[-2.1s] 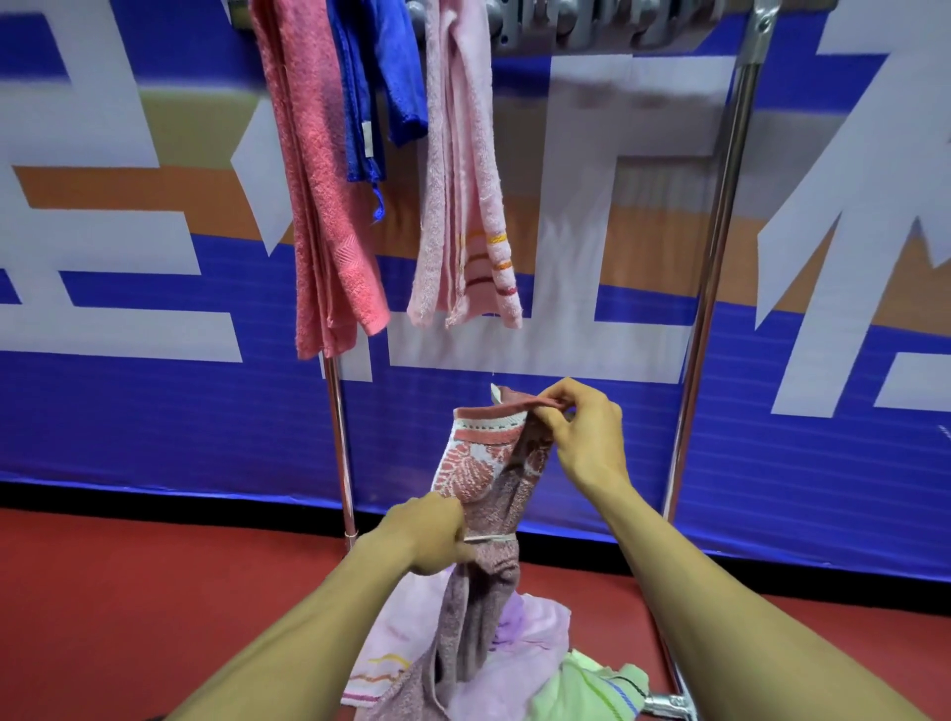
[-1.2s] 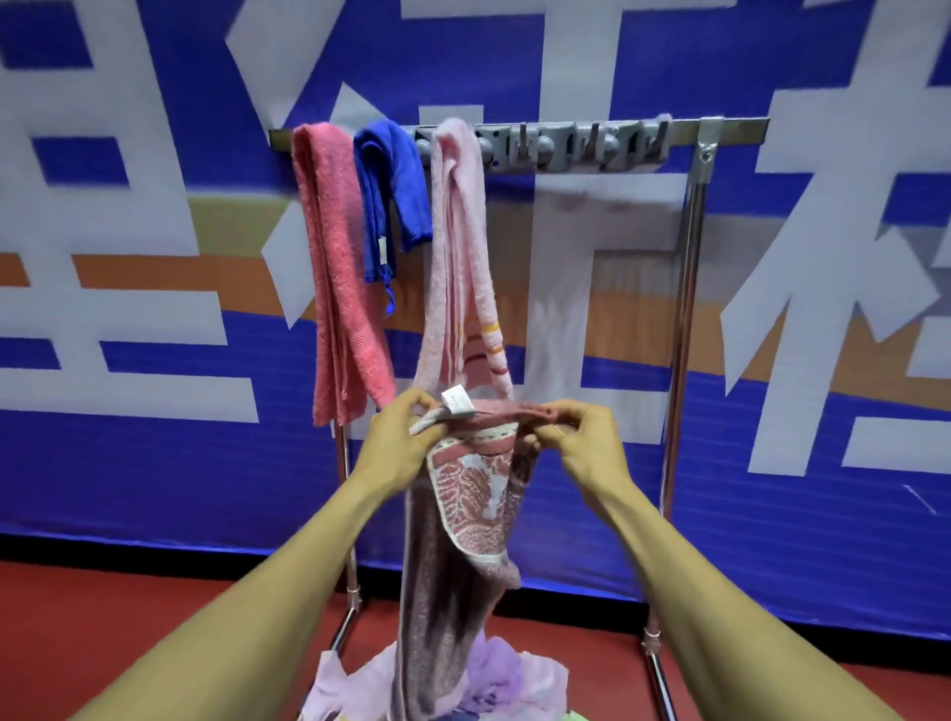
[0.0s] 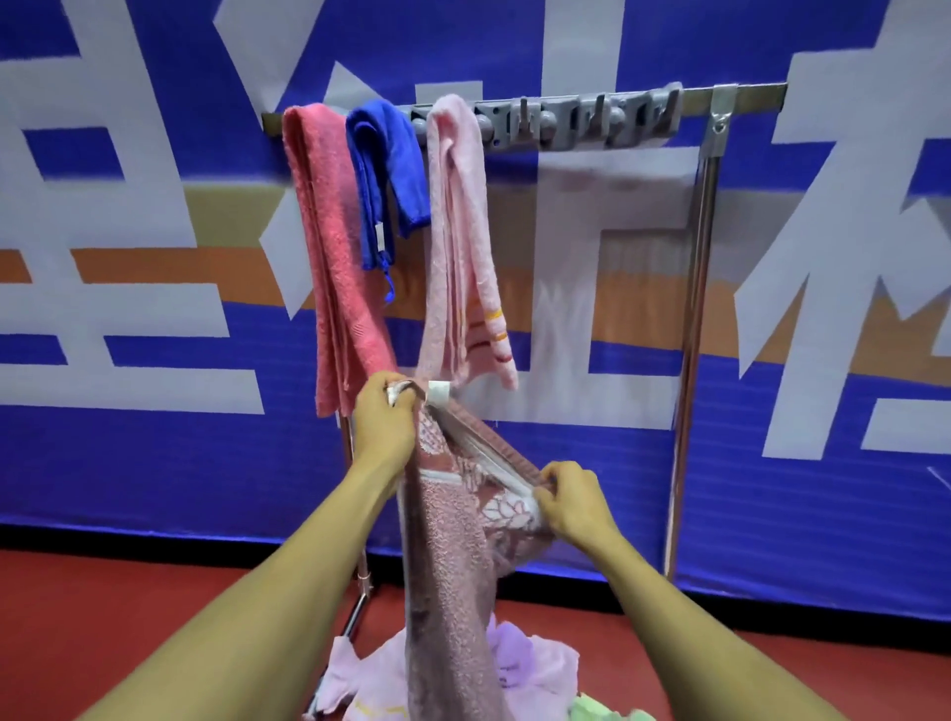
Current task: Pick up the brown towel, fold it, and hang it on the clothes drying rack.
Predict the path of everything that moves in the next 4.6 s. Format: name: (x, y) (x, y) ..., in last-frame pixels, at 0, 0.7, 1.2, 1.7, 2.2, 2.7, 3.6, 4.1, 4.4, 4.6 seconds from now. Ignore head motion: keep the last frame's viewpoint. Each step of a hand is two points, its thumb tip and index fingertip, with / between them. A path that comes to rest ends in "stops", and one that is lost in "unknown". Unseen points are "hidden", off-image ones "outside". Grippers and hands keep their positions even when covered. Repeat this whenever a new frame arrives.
brown towel with leaf-patterned border: (450, 587) (457, 668) (460, 667) (462, 672) (455, 652) (465, 641) (483, 564) (521, 574) (492, 581) (479, 606)
left hand: (406, 394)/(414, 390) (452, 501)/(442, 511) (465, 499)/(475, 503) (473, 491)/(478, 525) (426, 487)/(436, 488) (403, 478)/(417, 477) (382, 314)/(404, 325) (428, 368)/(430, 362) (417, 383)/(419, 384) (420, 435)/(422, 448)
right hand: (542, 498)/(539, 500) (498, 507)/(480, 501) (474, 498)/(483, 512) (462, 507)/(497, 516) (509, 506)/(524, 496) (511, 485)/(512, 465) (565, 308)/(575, 312) (568, 331)/(579, 339) (554, 370)/(565, 387) (543, 432)/(546, 449)

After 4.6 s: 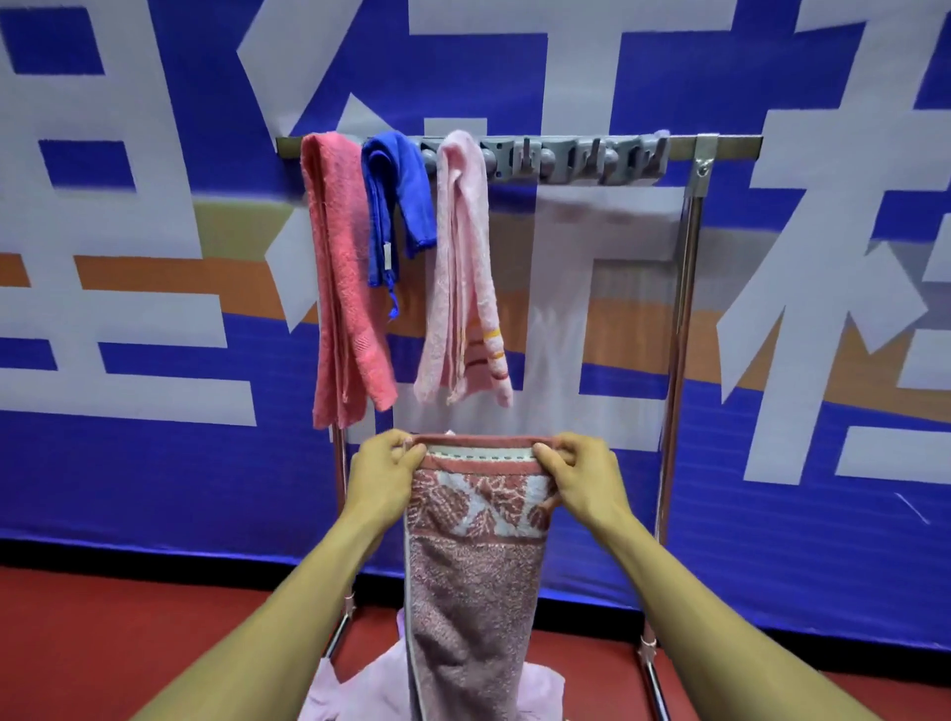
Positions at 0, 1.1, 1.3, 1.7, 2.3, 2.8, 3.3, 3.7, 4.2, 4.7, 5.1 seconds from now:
brown towel with leaf-patterned border: (473, 617) (459, 674) (459, 669) (459, 665) (455, 672) (456, 673) (452, 666) (450, 660) (475, 617) (468, 612) (481, 522)
left hand: (418, 447)/(420, 460) (424, 503)/(424, 507) (427, 504)/(417, 514) (442, 507)/(432, 517) (443, 505)/(433, 513) (473, 528)/(449, 531) (483, 518)/(478, 521) (456, 496)/(455, 505) (451, 450)/(457, 448) (459, 470)/(474, 447) (457, 317)/(461, 309)
right hand: (537, 447)/(540, 463) (507, 507)/(516, 515) (509, 506)/(522, 523) (484, 522)/(500, 533) (497, 539)/(469, 519) (487, 538)/(478, 531) (479, 524)/(496, 529) (461, 513)/(488, 513) (495, 460)/(493, 453) (470, 511)/(466, 501) (478, 423)/(478, 417)

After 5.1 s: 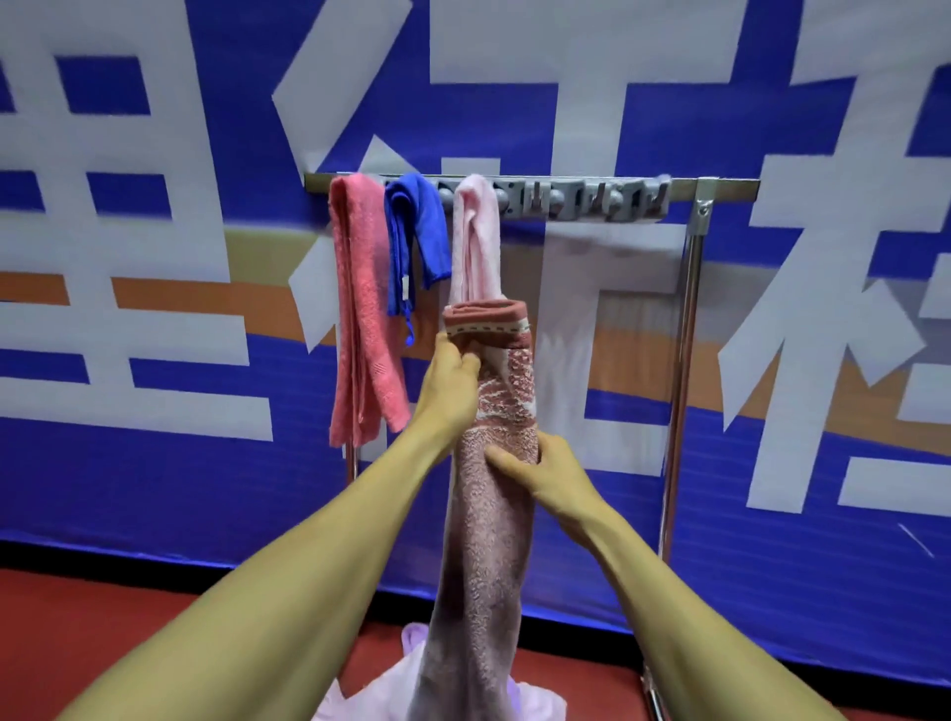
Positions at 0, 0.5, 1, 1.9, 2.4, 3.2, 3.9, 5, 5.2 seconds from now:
brown towel with leaf-patterned border: (487, 543) (482, 533) (478, 554) (495, 617) (506, 655) (508, 613) (552, 363) (550, 331) (544, 318)
left hand: (469, 349)/(473, 341) (470, 333)/(472, 335) (464, 345)/(462, 342) (384, 537)/(360, 520) (501, 568)/(482, 579) (468, 507)/(484, 524) (525, 244)/(544, 240) (523, 286)/(525, 286) (517, 348)/(520, 341)
right hand: (487, 448)/(486, 442) (473, 534)/(479, 516) (459, 563)/(464, 523) (473, 569)/(477, 569) (474, 604)/(485, 590) (501, 542)/(506, 568) (564, 262)/(547, 270) (558, 259)/(558, 275) (566, 335)/(577, 340)

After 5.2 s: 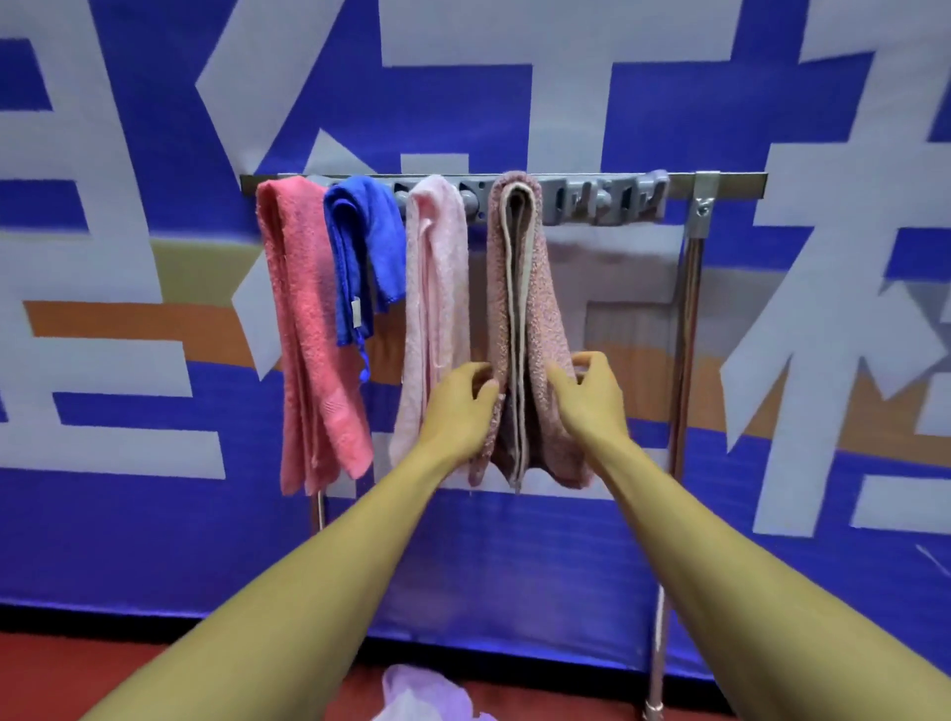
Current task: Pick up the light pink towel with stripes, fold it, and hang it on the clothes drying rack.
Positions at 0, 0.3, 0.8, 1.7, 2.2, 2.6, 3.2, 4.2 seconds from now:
brown towel with leaf-patterned border: (525, 334) (510, 365) stops
light pink towel with stripes: (404, 711) (404, 711) (404, 711) outside outside outside outside outside
left hand: (492, 379)/(496, 368) (465, 547)/(477, 542) (434, 717)/(453, 705) outside outside (446, 630)/(453, 633) (474, 715)/(477, 624) (483, 635)/(471, 635)
right hand: (550, 361)/(563, 365) (517, 535)/(529, 526) outside/(465, 711) outside outside (450, 667)/(459, 639) (467, 613)/(471, 605) (486, 601)/(497, 621)

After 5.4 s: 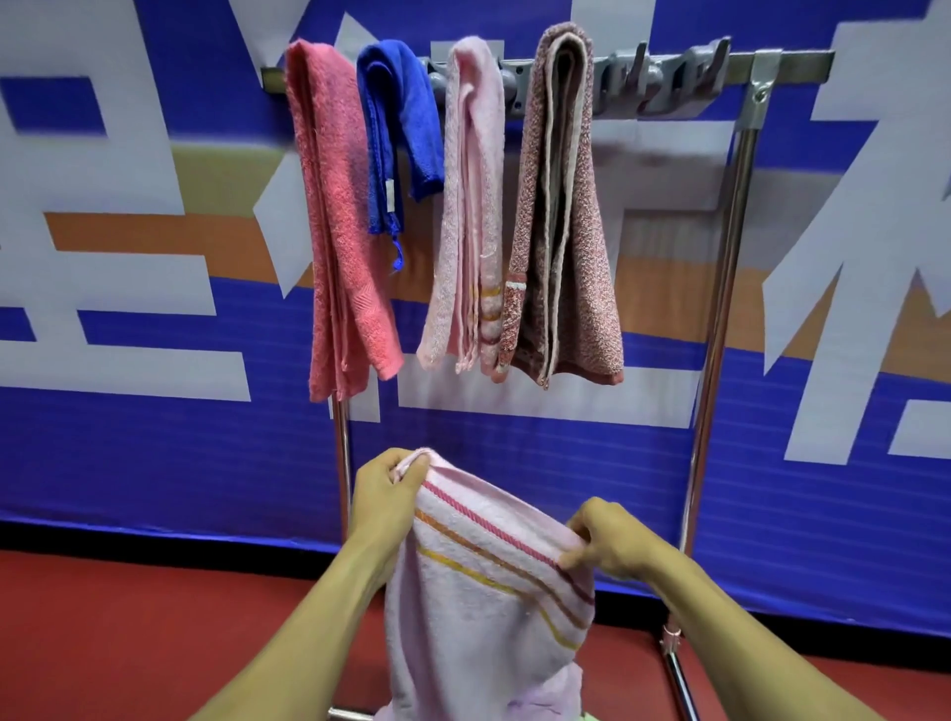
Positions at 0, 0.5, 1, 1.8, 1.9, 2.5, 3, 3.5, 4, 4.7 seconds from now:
light pink towel with stripes: (475, 617) (484, 625) (468, 636) (491, 636) (494, 639) (500, 638) (482, 647) (473, 632) (473, 586) (485, 603)
left hand: (425, 457)/(436, 463) (457, 501)/(469, 494) (493, 500)/(479, 498) (478, 489)/(480, 484) (479, 485)/(479, 488) (490, 494)/(498, 489) (467, 494)/(471, 488) (427, 486)/(434, 484) (415, 438)/(418, 441) (424, 451)/(430, 455)
right hand: (562, 562)/(590, 561) (552, 491)/(558, 509) (510, 520)/(483, 491) (498, 490)/(495, 497) (481, 498)/(494, 508) (490, 477)/(504, 495) (499, 537)/(528, 551) (535, 541)/(582, 542) (554, 464)/(559, 463) (557, 464)/(562, 470)

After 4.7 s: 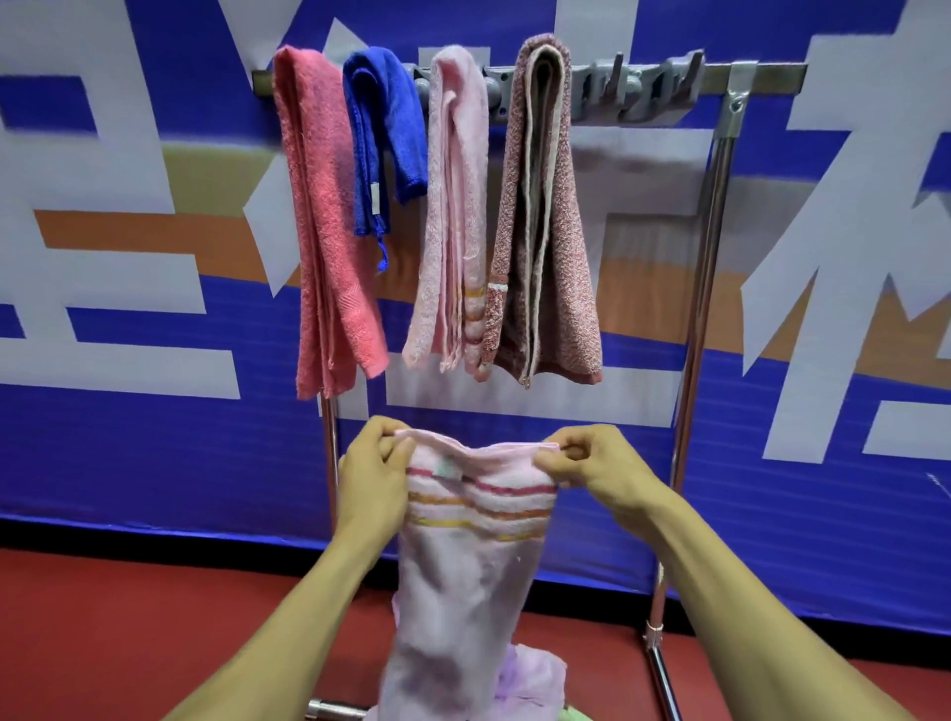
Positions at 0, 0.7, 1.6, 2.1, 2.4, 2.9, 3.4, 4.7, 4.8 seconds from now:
light pink towel with stripes: (464, 595) (472, 625) (476, 621) (470, 507) (508, 546) (504, 588) (479, 637) (489, 579) (508, 589)
left hand: (406, 448)/(412, 451) (456, 476)/(449, 487) (469, 477)/(472, 474) (482, 280)/(478, 280) (487, 295)/(475, 292) (505, 450)/(509, 439) (498, 500)/(512, 475) (463, 494)/(421, 493) (462, 490)/(437, 467)
right hand: (536, 460)/(541, 466) (497, 476)/(506, 487) (506, 477)/(505, 479) (526, 281)/(526, 283) (536, 288)/(536, 288) (516, 426)/(505, 419) (510, 447)/(489, 483) (483, 508)/(480, 516) (485, 514)/(481, 523)

